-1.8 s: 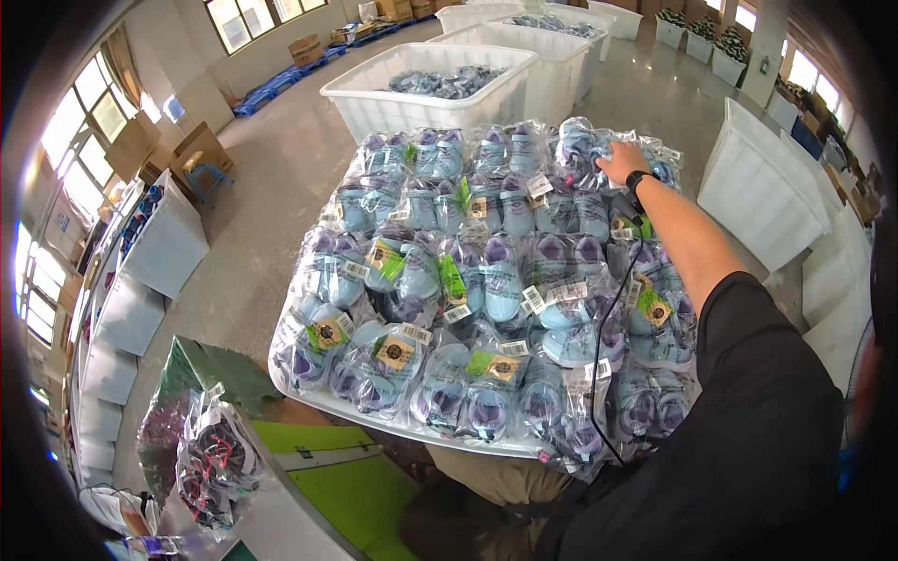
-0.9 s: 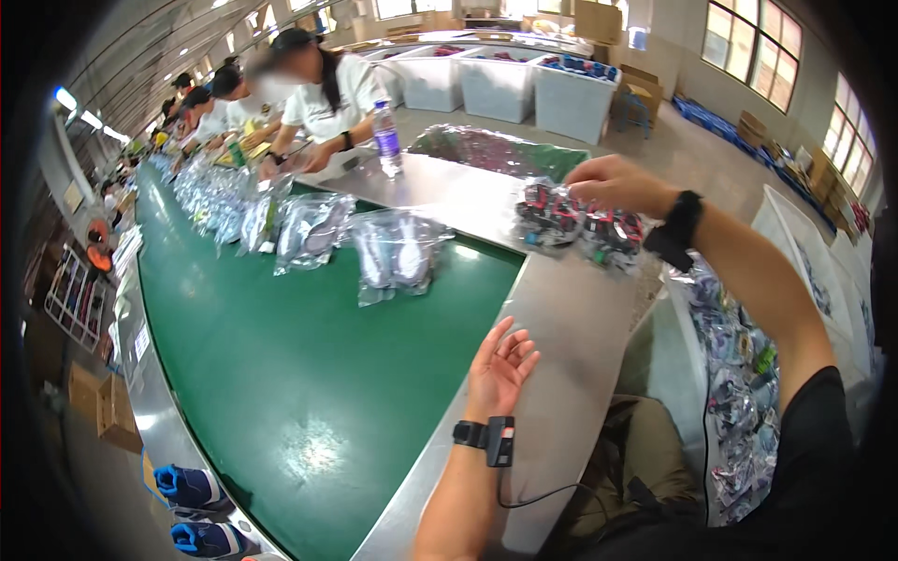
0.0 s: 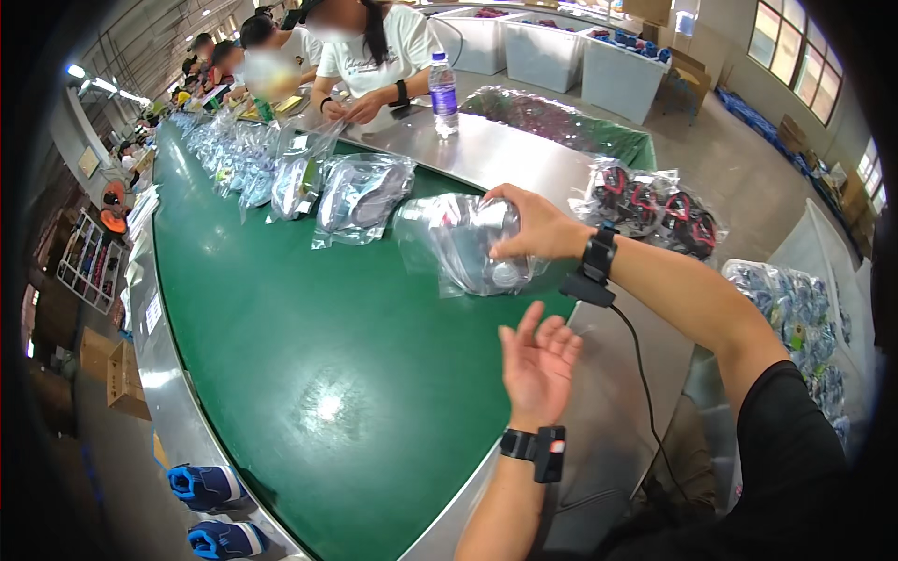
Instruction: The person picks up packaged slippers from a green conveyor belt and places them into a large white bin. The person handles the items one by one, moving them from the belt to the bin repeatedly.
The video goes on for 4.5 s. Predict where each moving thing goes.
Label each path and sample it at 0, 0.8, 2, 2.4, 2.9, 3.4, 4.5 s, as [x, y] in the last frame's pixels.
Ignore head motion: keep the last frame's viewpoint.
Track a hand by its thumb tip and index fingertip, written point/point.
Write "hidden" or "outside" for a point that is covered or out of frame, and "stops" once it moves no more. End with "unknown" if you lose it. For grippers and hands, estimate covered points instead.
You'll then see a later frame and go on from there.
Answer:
bagged light blue slippers: [470, 245] [680, 406] [665, 392] [655, 387] [675, 374] [828, 363] [844, 386]
left hand: [498, 332]/[539, 308] [587, 370]/[631, 337] [546, 349]/[591, 327] [551, 347]/[596, 327] [585, 337]/[623, 330] [603, 351]/[622, 352] [607, 363]/[611, 350]
right hand: [499, 254]/[489, 210] [718, 424]/[721, 419] [696, 479]/[688, 469] [669, 490]/[658, 483] [665, 390]/[659, 364] [786, 374]/[798, 339] [827, 391]/[830, 388]

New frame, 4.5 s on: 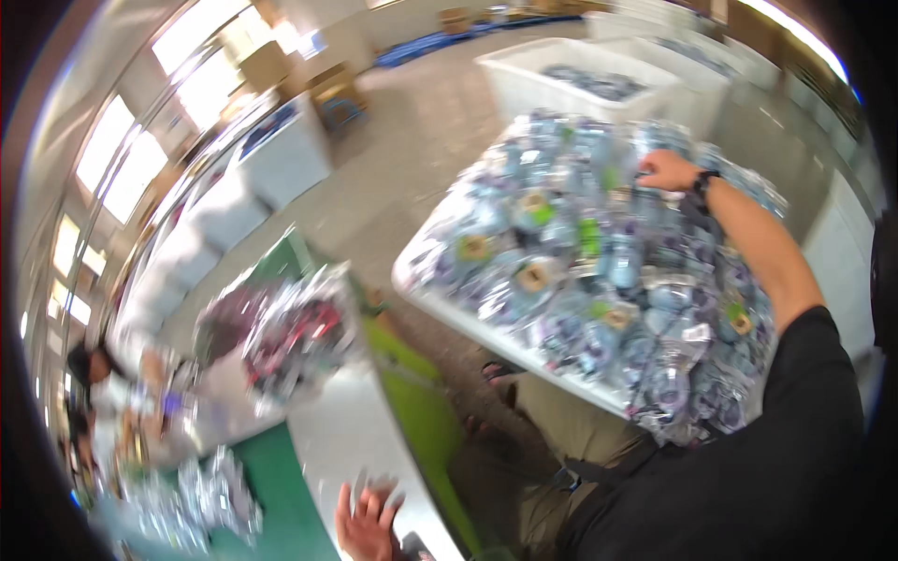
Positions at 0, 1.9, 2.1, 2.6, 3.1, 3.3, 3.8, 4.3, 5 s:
bagged light blue slippers: [659, 149] hidden hidden hidden hidden hidden [700, 172] hidden hidden
bagged light blue slippers: [229, 494] [250, 543] [282, 527] [293, 518] [304, 508] [323, 515] [371, 404] [599, 125] hidden
left hand: [335, 509]/[349, 481] [279, 546]/[279, 496] [300, 540]/[298, 496] [306, 551]/[303, 500] [301, 534]/[313, 491] [291, 525]/[314, 483] [308, 507]/[321, 485] [322, 515]/[317, 494] [327, 508]/[329, 488]
right hand: [644, 184]/[646, 173] [284, 502]/[250, 523] [340, 544]/[259, 540] [326, 541]/[294, 460] [314, 508]/[307, 478] [311, 485]/[322, 478] [379, 340]/[398, 356] [620, 109]/[626, 121] [454, 203]/[459, 202]

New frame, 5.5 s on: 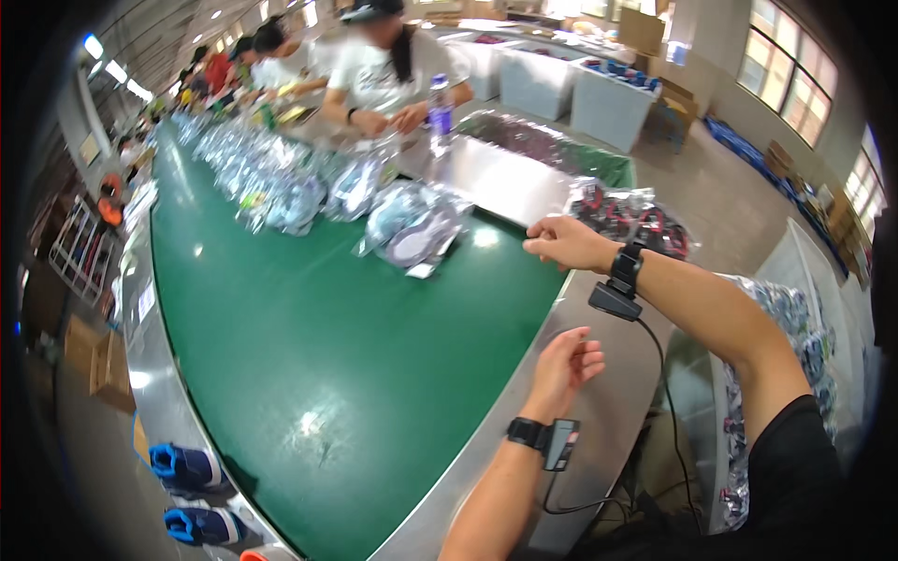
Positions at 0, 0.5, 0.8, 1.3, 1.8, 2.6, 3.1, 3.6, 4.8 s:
bagged light blue slippers: [415, 224] [413, 231] [417, 234] [603, 326] [600, 354] [627, 362] [629, 364] [628, 369] [819, 303]
left hand: [577, 332]/[590, 331] [552, 326]/[573, 324] [513, 324]/[543, 314] [492, 326]/[551, 293] [513, 331]/[551, 307] [547, 336]/[576, 315] [544, 337]/[574, 318] [551, 331]/[582, 318] [557, 326]/[570, 325]
right hand: [531, 245]/[535, 239] [439, 207]/[462, 228] [455, 233]/[465, 228] [650, 326]/[642, 315] [662, 424]/[671, 359] [672, 374]/[662, 321] [675, 372]/[661, 326] [669, 361]/[650, 332] [830, 311]/[822, 321]

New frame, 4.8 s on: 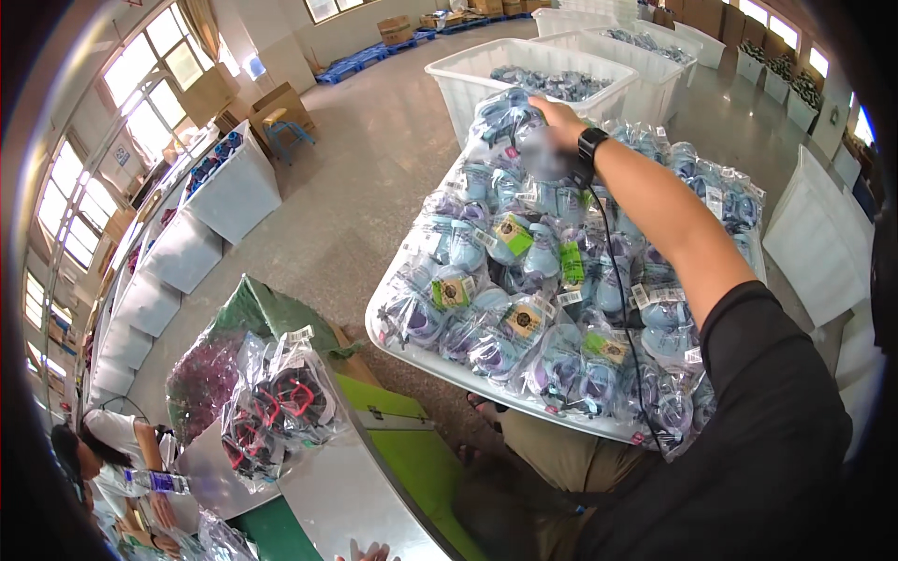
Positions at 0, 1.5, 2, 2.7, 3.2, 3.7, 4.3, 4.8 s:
bagged light blue slippers: [508, 126] hidden hidden hidden hidden hidden hidden [511, 164]
bagged light blue slippers: hidden [251, 512] [262, 537] [352, 537] [348, 554] outside [366, 560] [397, 435]
left hand: outside/[340, 550] outside/[322, 552] outside outside/[321, 559] outside/[332, 554] outside/[335, 558] outside/[344, 548] outside/[363, 548]
right hand: [533, 101]/[538, 120] [224, 518]/[232, 485] [252, 544]/[226, 522] outside outside/[340, 535] [369, 560]/[347, 539] outside/[363, 546] [426, 385]/[426, 392]

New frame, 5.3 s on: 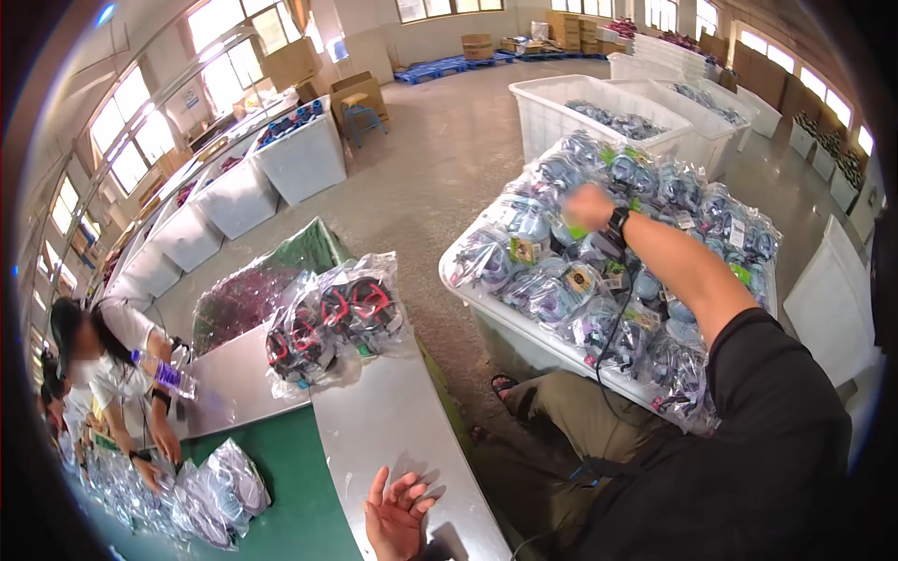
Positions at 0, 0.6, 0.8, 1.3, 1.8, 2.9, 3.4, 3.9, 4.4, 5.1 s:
bagged light blue slippers: [236, 480] [236, 480] [236, 480] [272, 452] [349, 460] [424, 448] [561, 262] hidden hidden hidden
bagged light blue slippers: [201, 505] [201, 505] [201, 505] [201, 505] [201, 505] [201, 505] [201, 505] [201, 505] [201, 505] [254, 502]
left hand: [358, 503]/[382, 470] [348, 487]/[369, 466] [324, 495]/[337, 477] [318, 507]/[324, 482] [292, 531]/[301, 486] [343, 500]/[380, 463] [338, 504]/[359, 472] [344, 502]/[370, 474] [312, 506]/[326, 480] [297, 545]/[296, 511]
right hand: [557, 201]/[565, 208] [269, 425]/[283, 416] [245, 457]/[267, 437] [254, 466]/[255, 448] [349, 473]/[298, 482] [422, 445]/[424, 450] [599, 217]/[589, 225] [573, 219]/[574, 226] [255, 421]/[270, 417] [245, 499]/[233, 463]

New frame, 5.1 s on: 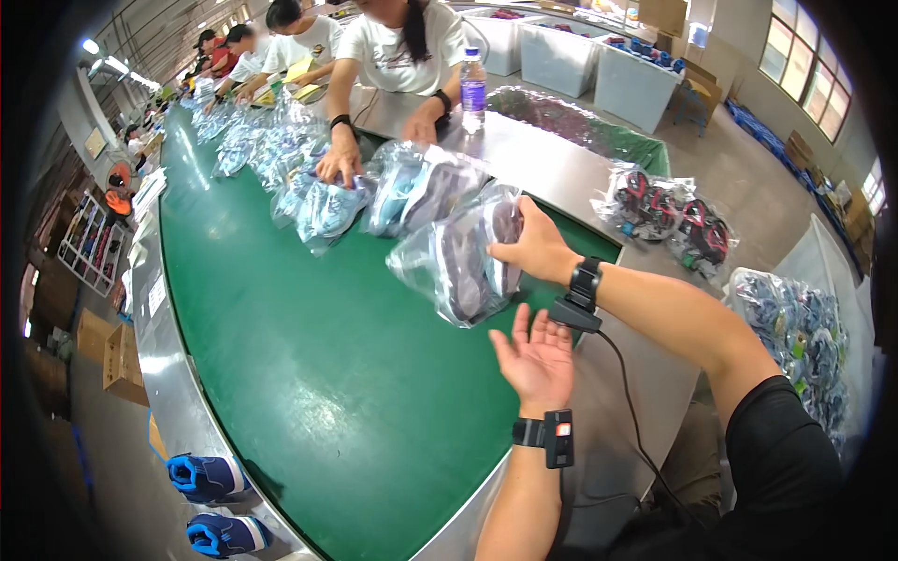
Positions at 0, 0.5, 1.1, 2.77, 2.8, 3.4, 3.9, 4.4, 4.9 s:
bagged light blue slippers: [467, 257] [659, 342] [674, 367] hidden hidden hidden hidden hidden hidden
bagged light blue slippers: [421, 187] [421, 187] [421, 187] [421, 187] [421, 187] [499, 226] [788, 351] [783, 396] [844, 405]
left hand: [492, 330]/[529, 305] [569, 322]/[614, 303] [629, 342]/[645, 333] [599, 327]/[618, 325] [595, 324]/[616, 321] [524, 320]/[549, 310] [529, 315]/[581, 286] [598, 359]/[633, 319] [617, 353]/[642, 330]
right hand: [500, 249]/[519, 214] [694, 356]/[708, 339] [707, 383]/[707, 332] [724, 248]/[712, 251] [693, 244]/[682, 247] [503, 256]/[521, 223] [677, 318]/[663, 314] [718, 426]/[751, 363] [730, 396]/[728, 347]

